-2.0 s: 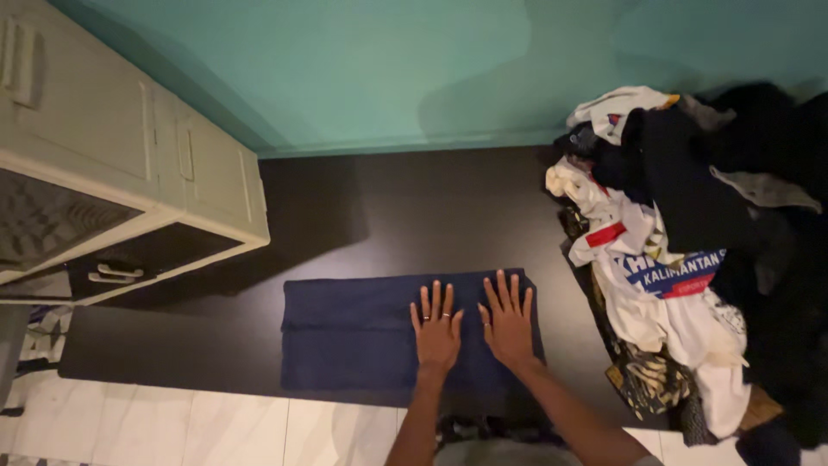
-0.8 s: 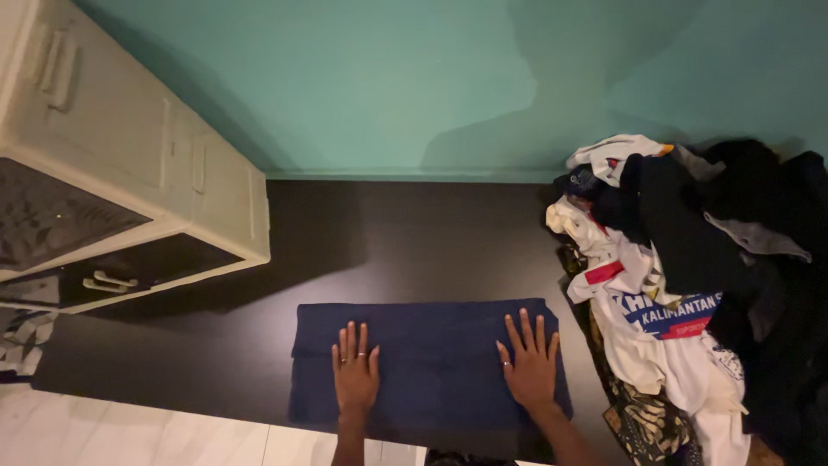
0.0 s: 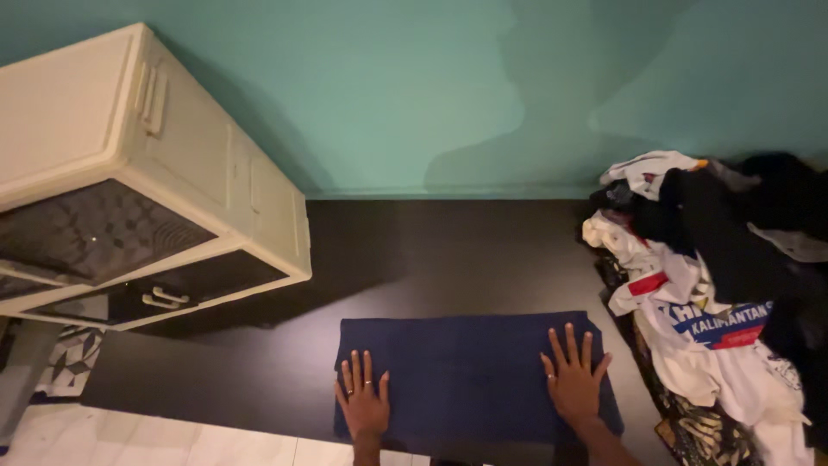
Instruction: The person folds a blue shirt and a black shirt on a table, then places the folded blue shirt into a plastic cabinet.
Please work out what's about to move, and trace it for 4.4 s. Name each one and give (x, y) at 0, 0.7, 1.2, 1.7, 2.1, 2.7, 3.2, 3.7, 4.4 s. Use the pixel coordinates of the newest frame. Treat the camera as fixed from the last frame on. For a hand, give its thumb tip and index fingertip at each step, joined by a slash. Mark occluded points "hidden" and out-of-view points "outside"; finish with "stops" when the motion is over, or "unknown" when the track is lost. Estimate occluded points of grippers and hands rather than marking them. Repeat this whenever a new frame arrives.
navy blue shirt: (474, 379) (417, 312) (409, 303) (407, 347) (412, 372) (407, 394) (401, 415) (402, 398) (441, 325)
left hand: (386, 374)/(364, 350) (376, 350)/(360, 326) (367, 359)/(348, 340) (366, 389)/(354, 372) (374, 422)/(359, 410) (366, 405)/(365, 397) (350, 433)/(347, 414) (351, 445)/(359, 428) (408, 338)/(413, 334)
right hand: (545, 360)/(553, 331) (481, 322)/(488, 294) (424, 329)/(429, 303) (403, 406)/(406, 372) (414, 424)/(417, 392) outside/(410, 423) outside/(421, 451) outside/(429, 461) (483, 372)/(485, 360)

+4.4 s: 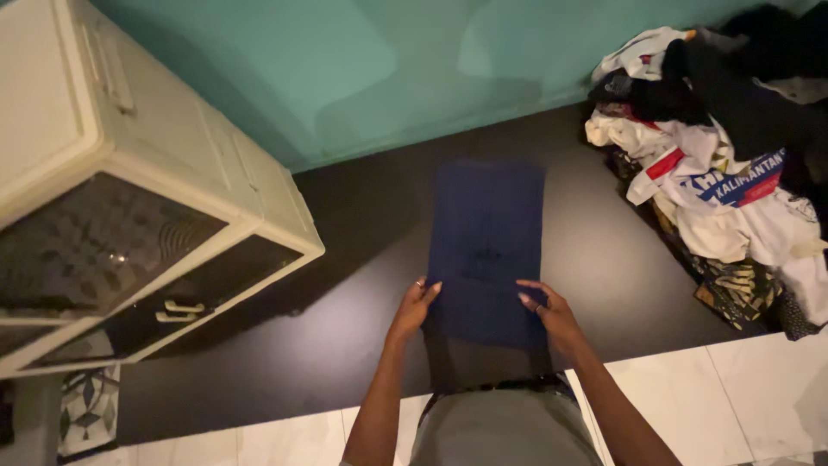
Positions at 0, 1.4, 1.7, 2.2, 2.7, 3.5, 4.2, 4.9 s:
navy blue shirt: (486, 254) (486, 248) (488, 242) (489, 245) (481, 264) (477, 265) (476, 269) (489, 289)
left hand: (438, 285)/(440, 281) (434, 254)/(430, 261) (452, 265)/(438, 245) (471, 295)/(461, 267) (479, 315)/(473, 286) (450, 357)/(463, 320) (463, 353)/(481, 321) (472, 380)/(481, 344)
right hand: (522, 297)/(520, 286) (530, 257)/(529, 259) (518, 268)/(524, 245) (492, 292)/(492, 264) (488, 312)/(491, 281) (515, 352)/(486, 314) (536, 350)/(500, 324) (566, 369)/(523, 348)

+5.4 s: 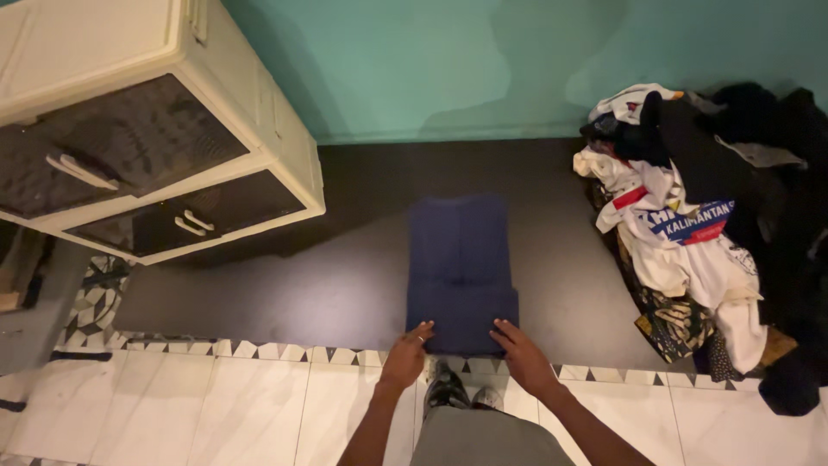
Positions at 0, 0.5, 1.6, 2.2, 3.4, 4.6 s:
navy blue shirt: (462, 276) (460, 242) (468, 196) (460, 217) (449, 286) (361, 300)
left hand: (418, 350)/(432, 333) (418, 269)/(421, 258) (429, 200)/(427, 187) (418, 249)/(411, 240) (420, 315)/(395, 309) (327, 316)/(316, 294)
right hand: (511, 354)/(493, 332) (508, 266)/(508, 260) (507, 195)/(509, 183) (502, 235)/(515, 227) (488, 299)/(506, 291) (392, 285)/(407, 260)

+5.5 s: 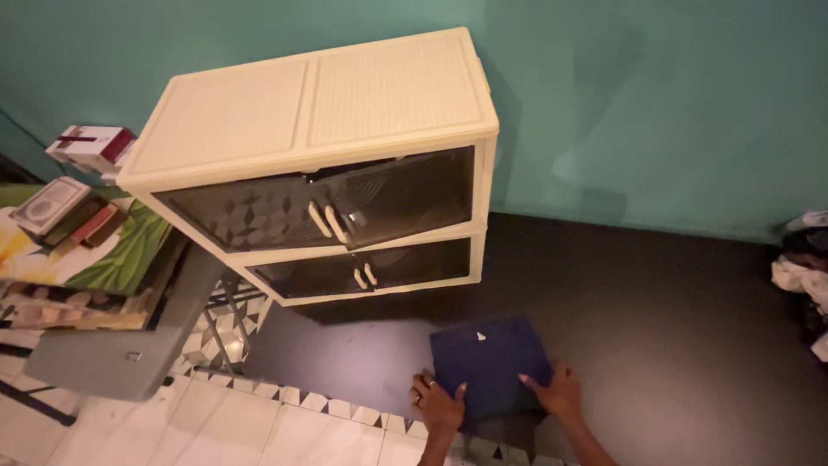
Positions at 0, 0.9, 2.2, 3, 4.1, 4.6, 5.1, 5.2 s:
navy blue shirt: (493, 370) (500, 394) (448, 367) (361, 371) (375, 329) (381, 333) (373, 350) (370, 355)
dark translucent cabinet door: (399, 197) (399, 197) (399, 197) (399, 197) (427, 193) (426, 200) (458, 223) (464, 234)
left hand: (466, 384)/(428, 366) (468, 396)/(464, 386) (420, 367)/(409, 345) (330, 349)/(354, 349) (350, 322)/(367, 313) (357, 325)/(372, 318) (353, 336)/(373, 333) (352, 338)/(371, 335)
right hand: (521, 376)/(552, 361) (537, 389)/(520, 390) (468, 359)/(487, 344) (381, 356)/(407, 342) (383, 278)/(379, 263) (383, 281)/(382, 266) (414, 329)/(422, 303) (417, 339)/(428, 307)

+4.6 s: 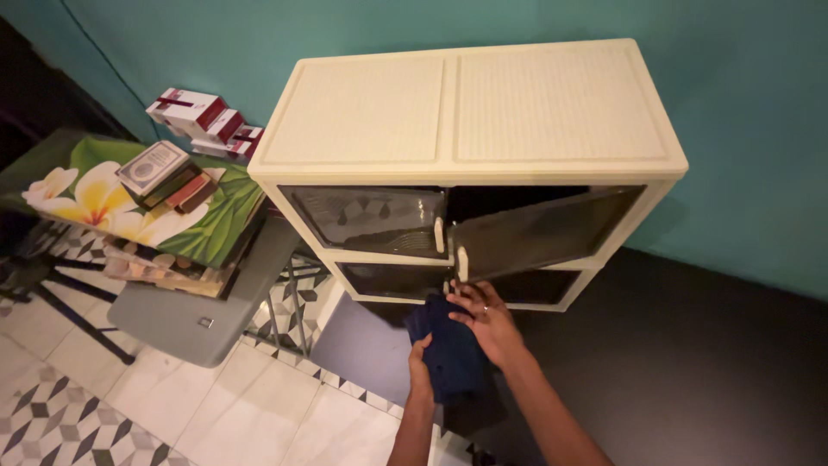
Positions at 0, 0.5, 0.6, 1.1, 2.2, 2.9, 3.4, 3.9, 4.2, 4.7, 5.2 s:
navy blue shirt: (450, 349) (443, 373) (441, 380) (466, 386) (535, 306) (526, 231) (521, 175) (517, 159) (520, 161) (518, 139) (520, 149)
dark translucent cabinet door: (543, 233) (580, 269) (591, 285) (661, 340) stops
left hand: (427, 337)/(442, 332) (428, 352)/(446, 351) (428, 355)/(445, 354) (458, 352)/(481, 344) (475, 262)/(485, 262) (483, 200)/(502, 198) (481, 142)/(462, 127) (477, 141)/(470, 129) (483, 147)/(473, 132) (520, 134)/(506, 109) (512, 139)/(489, 114)
right hand: (471, 304)/(470, 287) (498, 360)/(510, 333) (504, 373)/(518, 341) (523, 388)/(560, 352) (578, 307)/(617, 282) (566, 232)/(597, 177) (556, 175)/(567, 130) (567, 144)/(564, 113) (568, 150)/(569, 129) (525, 143)/(537, 117) (531, 138)/(557, 110)

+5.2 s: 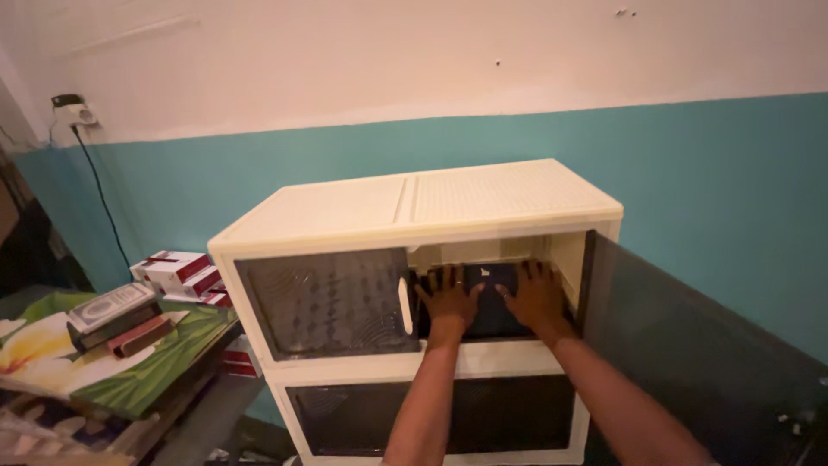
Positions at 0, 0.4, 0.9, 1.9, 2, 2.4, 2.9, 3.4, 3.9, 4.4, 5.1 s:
navy blue shirt: (490, 298) (496, 313) (510, 342) (498, 339) (498, 339) hidden hidden hidden hidden hidden hidden
dark translucent cabinet door: (699, 356) (699, 356) (699, 356) (600, 379) (572, 397) (516, 365) (520, 344) (510, 347) (490, 336) stops
left hand: (483, 285)/(458, 266) (492, 323)/(469, 301) (504, 379)/(497, 354) (490, 394)/(487, 372) (454, 397)/(465, 386) (403, 415)/(400, 403) (423, 390)/(416, 388) (423, 399)/(419, 399) outside outside outside
right hand: (500, 288)/(520, 266) (508, 322)/(520, 303) (529, 418)/(522, 393) outside outside (485, 435)/(473, 452) (466, 415)/(450, 433) (461, 427)/(449, 434) (636, 464)/(623, 441) unknown

